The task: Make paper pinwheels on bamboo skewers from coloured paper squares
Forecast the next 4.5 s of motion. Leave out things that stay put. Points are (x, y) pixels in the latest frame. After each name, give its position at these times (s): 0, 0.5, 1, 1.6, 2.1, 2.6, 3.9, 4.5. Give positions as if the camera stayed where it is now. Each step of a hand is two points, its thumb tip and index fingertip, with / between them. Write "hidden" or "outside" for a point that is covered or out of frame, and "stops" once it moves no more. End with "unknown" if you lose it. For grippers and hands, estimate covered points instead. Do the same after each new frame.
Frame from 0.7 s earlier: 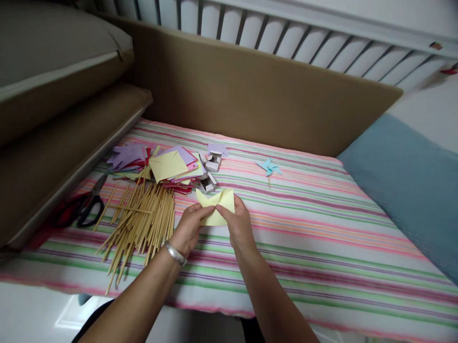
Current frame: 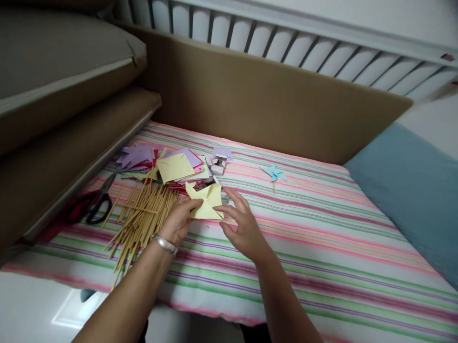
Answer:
yellow paper pinwheel: (207, 201) (208, 203) (215, 209) (214, 214) (217, 219) (218, 226) (220, 211) (209, 204)
left hand: (207, 200)/(206, 196) (210, 203)/(209, 199) (219, 213)/(218, 209) (219, 217)/(220, 214) (219, 225)/(222, 218) (215, 231)/(218, 220) (220, 209)/(218, 211) (211, 202)/(209, 200)
right hand: (225, 220)/(215, 209) (220, 216)/(214, 217) (219, 214)/(218, 216) (219, 216)/(220, 209) (218, 221)/(219, 202) (221, 229)/(218, 227) (220, 210)/(221, 211) (218, 211)/(221, 199)

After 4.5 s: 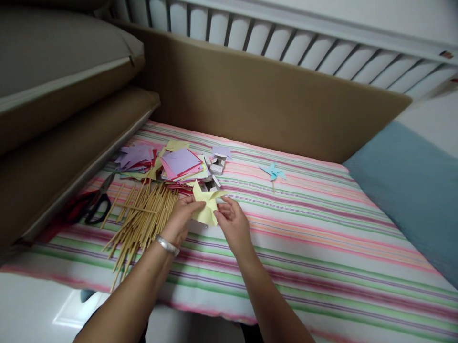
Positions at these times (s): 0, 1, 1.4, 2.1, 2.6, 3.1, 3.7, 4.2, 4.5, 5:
yellow paper pinwheel: (208, 203) (206, 203) (212, 206) (213, 208) (221, 217) (221, 223) (215, 207) (212, 199) (215, 202) (225, 229)
left hand: (209, 202)/(208, 200) (210, 204)/(208, 202) (217, 207)/(213, 206) (220, 210)/(218, 207) (222, 219)/(222, 216) (223, 222)/(223, 219) (217, 209)/(218, 204) (214, 201)/(212, 193) (218, 203)/(215, 197) (226, 230)/(225, 228)
right hand: (217, 211)/(220, 199) (213, 215)/(209, 214) (217, 212)/(217, 213) (220, 212)/(220, 214) (230, 207)/(228, 198) (231, 211)/(222, 209) (237, 204)/(235, 193) (221, 209)/(221, 203) (226, 206)/(225, 207) (229, 214)/(229, 202)

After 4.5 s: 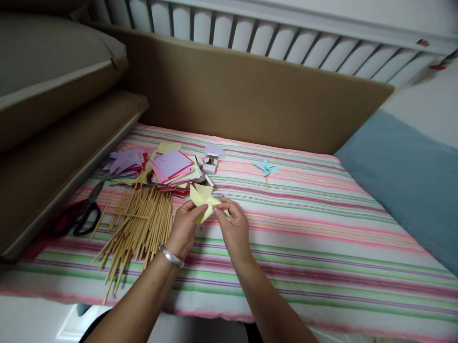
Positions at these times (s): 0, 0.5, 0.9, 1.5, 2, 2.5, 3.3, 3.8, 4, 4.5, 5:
yellow paper pinwheel: (207, 203) (218, 229) (216, 225) (212, 218) (213, 220) (211, 223) (211, 223) (218, 226) (219, 227) (221, 209) (213, 211)
left hand: (209, 204)/(207, 197) (219, 230)/(218, 228) (216, 228)/(215, 225) (212, 222)/(211, 219) (211, 224)/(212, 222) (212, 225)/(210, 224) (213, 224)/(211, 223) (215, 230)/(214, 229) (217, 230)/(213, 227) (218, 209)/(217, 206) (212, 210)/(212, 206)
right hand: (218, 206)/(217, 207) (221, 214)/(221, 201) (220, 218)/(220, 212) (218, 222)/(217, 222) (220, 227)/(221, 229) (213, 226)/(216, 228) (213, 223)/(216, 225) (219, 227)/(215, 199) (221, 228)/(216, 199) (223, 208)/(232, 188) (220, 205)/(225, 193)

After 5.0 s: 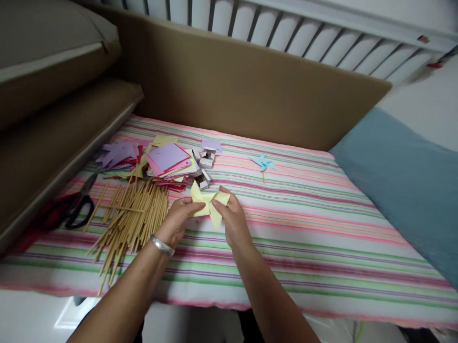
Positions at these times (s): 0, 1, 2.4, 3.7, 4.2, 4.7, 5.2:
yellow paper pinwheel: (209, 205) (201, 203) (201, 207) (199, 215) (201, 219) (202, 223) (206, 224)
left hand: (208, 203)/(208, 200) (201, 205)/(201, 203) (198, 205)/(200, 202) (198, 214)/(198, 212) (200, 217)/(204, 214) (204, 223)/(205, 222) (206, 224)/(207, 223)
right hand: (216, 199)/(221, 187) (210, 207)/(206, 207) (218, 204)/(219, 202) (215, 221)/(206, 219) (215, 223)/(209, 221) (210, 227)/(206, 231) (210, 224)/(207, 225)

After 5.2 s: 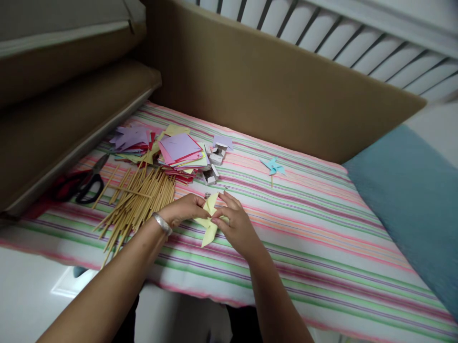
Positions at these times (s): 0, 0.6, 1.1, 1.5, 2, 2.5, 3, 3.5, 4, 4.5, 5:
yellow paper pinwheel: (210, 218) (212, 219) (213, 219) (212, 210) (218, 204) (215, 203) (176, 172) (188, 178) (212, 191) (217, 192) (217, 193)
left hand: (212, 218)/(212, 217) (214, 219)/(215, 217) (216, 221)/(215, 218) (214, 210)/(213, 208) (219, 206)/(221, 200) (217, 205)/(216, 200) (180, 174)/(176, 169) (190, 181)/(189, 176) (216, 193)/(214, 188) (222, 194)/(220, 189) (222, 194)/(220, 190)
right hand: (215, 219)/(212, 219) (215, 218)/(214, 219) (216, 218)/(213, 218) (220, 208)/(220, 200) (222, 201)/(225, 196) (220, 201)/(227, 189) (220, 201)/(214, 196) (221, 198)/(217, 199) (220, 199)/(216, 199) (223, 197)/(220, 197) (224, 198)/(222, 198)

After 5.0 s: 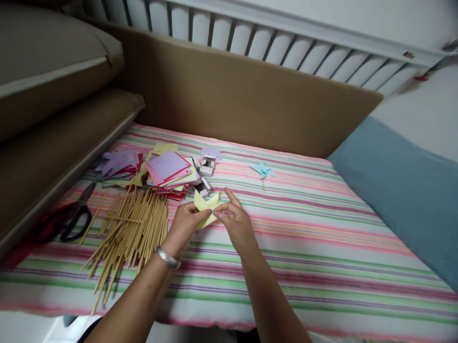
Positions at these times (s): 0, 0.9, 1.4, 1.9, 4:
yellow paper pinwheel: (209, 209) (209, 209) (209, 212) (211, 213) (235, 235)
left hand: (214, 210)/(213, 205) (215, 211)/(215, 205) (213, 213)/(213, 206) (215, 214)/(216, 207) (132, 223)/(138, 223)
right hand: (217, 212)/(215, 212) (216, 212)/(215, 212) (213, 213)/(215, 213) (214, 213)/(218, 214) (242, 233)/(233, 223)

